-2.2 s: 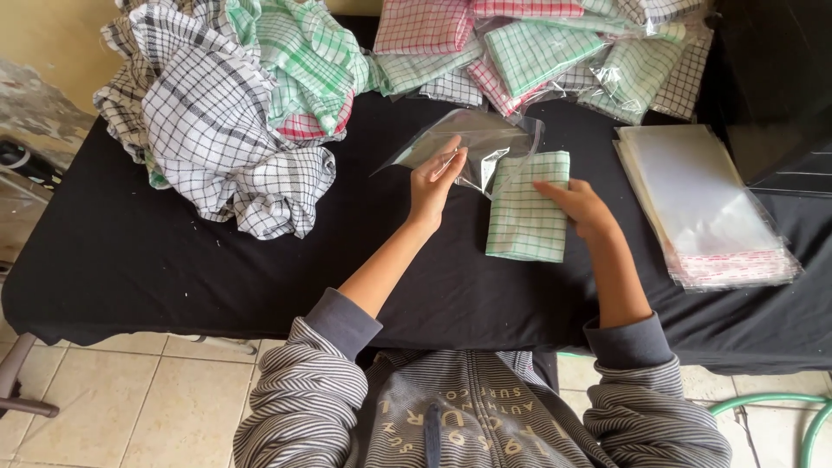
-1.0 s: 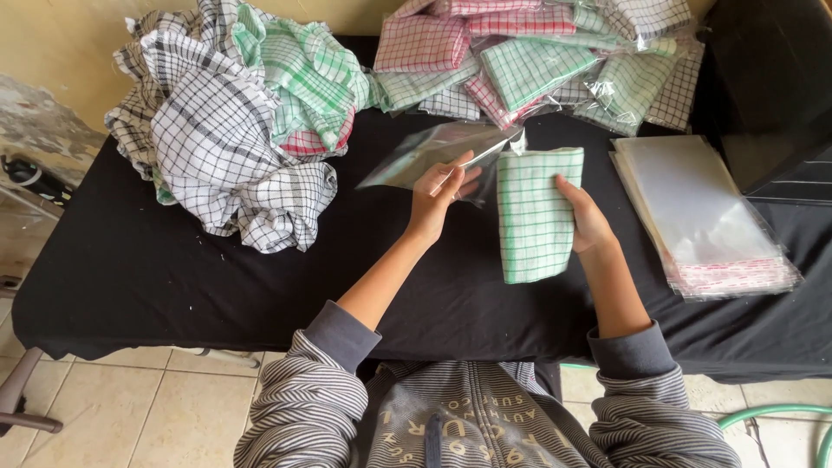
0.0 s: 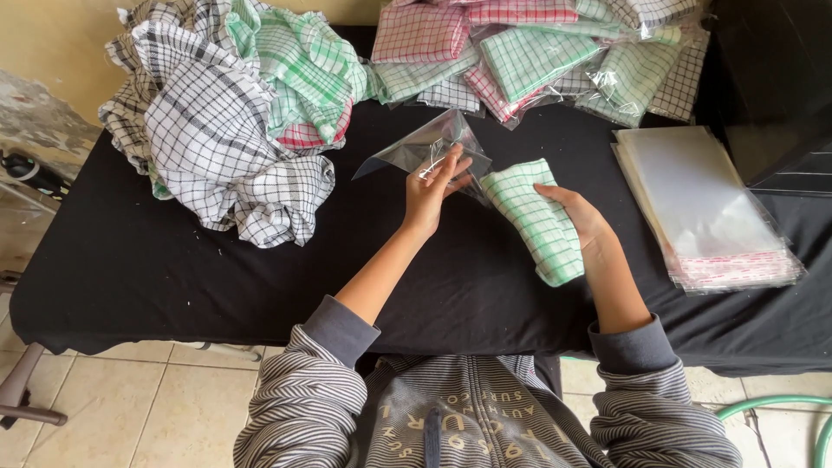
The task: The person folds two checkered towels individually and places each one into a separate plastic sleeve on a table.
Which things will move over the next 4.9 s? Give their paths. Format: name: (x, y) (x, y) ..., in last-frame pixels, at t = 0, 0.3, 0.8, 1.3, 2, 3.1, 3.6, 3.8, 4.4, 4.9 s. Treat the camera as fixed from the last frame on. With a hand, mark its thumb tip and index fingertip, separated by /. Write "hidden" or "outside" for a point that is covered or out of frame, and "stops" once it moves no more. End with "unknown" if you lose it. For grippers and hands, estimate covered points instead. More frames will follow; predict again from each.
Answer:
green checkered towel: (536, 220) (533, 215) (520, 214) (506, 230) (505, 230) (477, 167) (469, 172) (459, 172) (458, 178) (462, 179)
clear plastic sleeve: (426, 152) (440, 152) (466, 156) (477, 159) (485, 167) (453, 162) (452, 166) (463, 174) (466, 182) (470, 180)
left hand: (455, 156)/(460, 147) (466, 168)/(471, 154) (479, 180)/(471, 139) (487, 190)/(476, 146) (495, 194)/(483, 151) (459, 167)/(456, 160) (481, 179)/(481, 184) (497, 183)/(496, 196) (511, 236)/(517, 241) (477, 209)/(479, 180)
right hand: (535, 184)/(523, 201) (535, 177)/(521, 190) (523, 180)/(514, 188) (503, 189)/(493, 202) (509, 177)/(506, 194) (515, 186)/(518, 174) (514, 185)/(521, 189) (507, 192)/(508, 184) (558, 168)/(551, 161) (488, 223)/(481, 204)

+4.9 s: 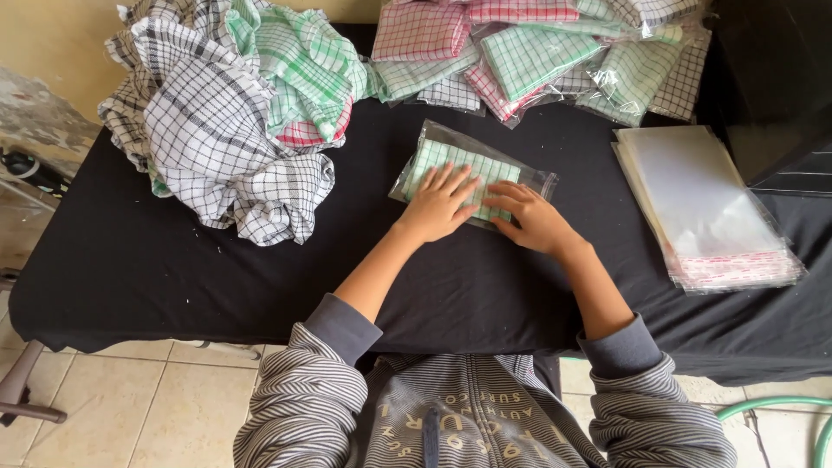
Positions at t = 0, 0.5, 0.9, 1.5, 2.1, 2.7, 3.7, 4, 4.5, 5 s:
green checkered towel: (464, 178) (485, 202) (488, 178) (554, 158) outside outside stops
clear plastic sleeve: (472, 179) (488, 200) (495, 172) (557, 155) outside outside stops
black-and-white checkered towel: (204, 127) (204, 127) (204, 127) (204, 127) (204, 127) (204, 127) (323, 136) (371, 143) (484, 144) (484, 144)
left hand: (479, 208)/(481, 180) (462, 181)/(431, 160) (455, 162)/(455, 158) (426, 167)/(413, 149) (426, 166)/(414, 146) (352, 147)/(337, 128) (404, 143)/(400, 134) (499, 223)/(496, 206) (408, 166)/(415, 145) (386, 161)/(369, 163)
right hand: (490, 222)/(483, 203) (534, 186)/(555, 179) (531, 175)/(549, 171) (581, 157)/(597, 149) outside/(625, 5) (494, 214)/(491, 190) (489, 209)/(487, 179) (493, 182)/(491, 182) (656, 128)/(613, 134) (617, 159)/(619, 148)

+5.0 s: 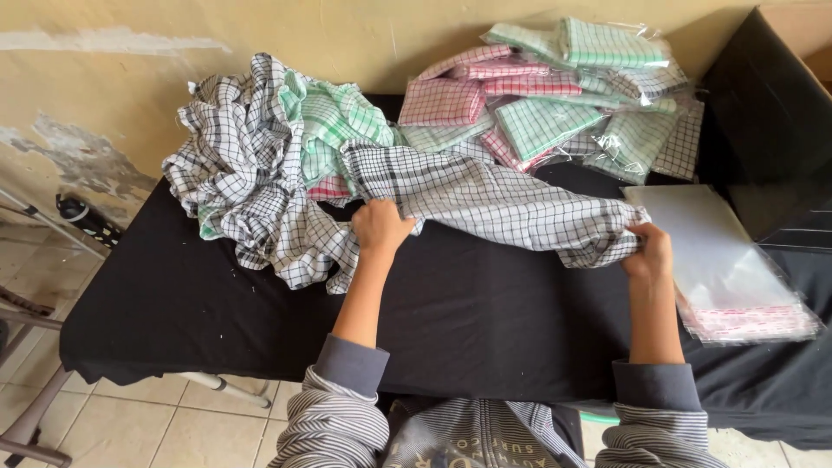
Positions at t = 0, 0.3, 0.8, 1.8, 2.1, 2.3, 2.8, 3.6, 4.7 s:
black-and-white checkered towel: (501, 208) (498, 208) (502, 211) (526, 238) (499, 276) (492, 275) (472, 278) (480, 271) (503, 236)
left hand: (411, 220)/(395, 222) (393, 229)/(351, 209) (404, 208)/(398, 222) (379, 194)/(364, 148) (372, 227)/(368, 218) (364, 190)/(346, 212) (381, 212)/(378, 203) (373, 197)/(369, 190) (403, 256)/(372, 252)
right hand: (627, 223)/(628, 212) (643, 223)/(637, 219) (618, 222)/(617, 222) (696, 245)/(695, 181) (681, 211)/(649, 230) (604, 213)/(601, 226) (537, 277)/(525, 267) (579, 253)/(575, 211) (611, 236)/(644, 272)

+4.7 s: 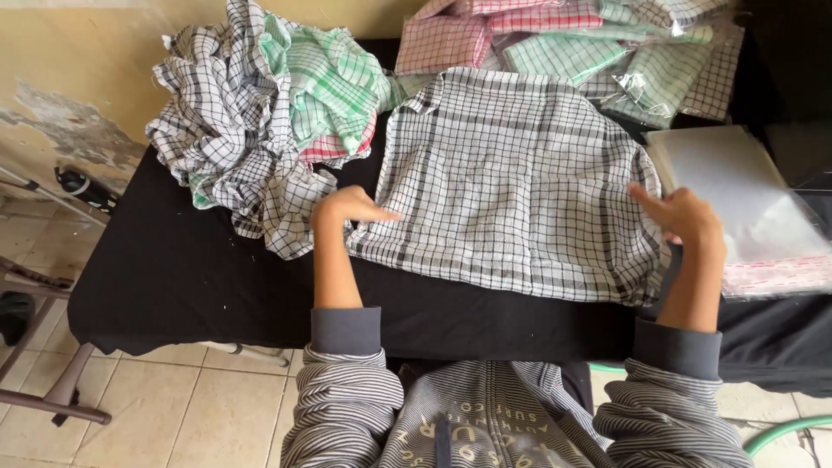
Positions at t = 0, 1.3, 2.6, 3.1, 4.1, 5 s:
black-and-white checkered towel: (510, 192) (512, 165) (508, 152) (516, 179) (518, 196) (512, 185)
left hand: (404, 218)/(372, 215) (382, 166)/(361, 130) (445, 219)/(441, 208) (377, 239)/(387, 249) (380, 179)/(382, 171) (478, 216)/(493, 195)
right hand: (628, 187)/(662, 225) (631, 222)/(649, 178) (638, 197)/(635, 191) (646, 269)/(637, 258) (667, 222)/(687, 222) (572, 214)/(575, 197)

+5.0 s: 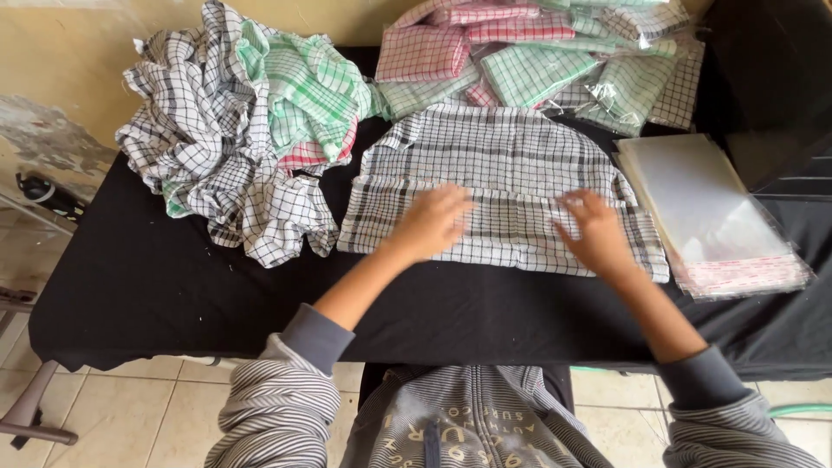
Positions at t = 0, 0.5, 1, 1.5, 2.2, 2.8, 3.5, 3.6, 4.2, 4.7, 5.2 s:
black-and-white checkered towel: (497, 192) (494, 195) (494, 195) (501, 197) (506, 216) (508, 213) (505, 224) stops
left hand: (464, 223)/(479, 202) (422, 223)/(410, 189) (417, 213)/(407, 188) (425, 145)/(407, 122) (375, 123)/(384, 119) (365, 132)/(375, 126) (345, 239)/(369, 229) (340, 243)/(368, 233) (418, 188)/(416, 162) (416, 198)/(413, 169) (459, 246)/(458, 203)
right hand: (555, 220)/(557, 204) (576, 230)/(583, 201) (577, 232)/(586, 203) (578, 143)/(576, 129) (569, 177)/(579, 184) (641, 173)/(665, 178) (652, 275)/(657, 270) (642, 288)/(655, 272) (647, 207)/(617, 199) (686, 188)/(676, 183) (538, 251)/(532, 221)

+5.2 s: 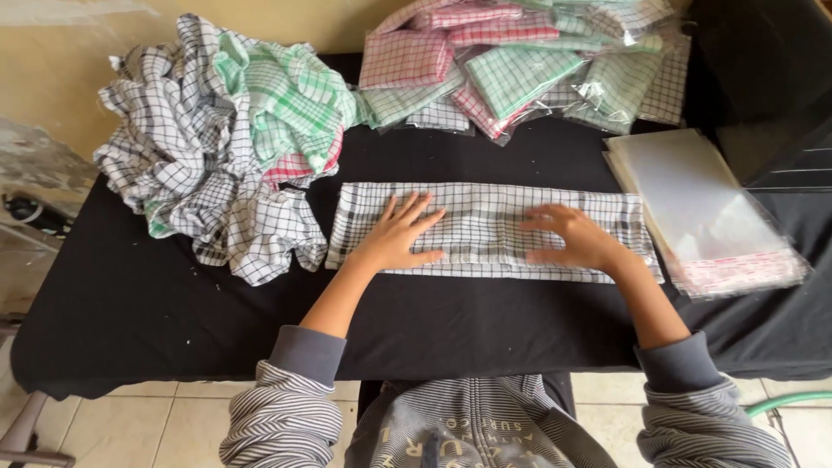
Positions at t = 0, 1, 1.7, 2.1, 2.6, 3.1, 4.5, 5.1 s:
black-and-white checkered towel: (491, 233) (491, 230) (489, 233) (488, 232) (484, 232) (487, 227) (542, 225) (543, 226)
left hand: (445, 258)/(444, 213) (451, 240)/(453, 208) (392, 206)/(387, 185) (393, 205)/(387, 184) (374, 207)/(333, 200) (351, 188)/(341, 195) (496, 178)/(486, 182) (488, 251)/(488, 198)
right hand: (526, 259)/(519, 228) (508, 223)/(506, 193) (560, 206)/(585, 186) (573, 200)/(599, 186) (573, 201)/(600, 179) (536, 213)/(548, 188) (539, 163)/(485, 180) (538, 215)/(533, 172)

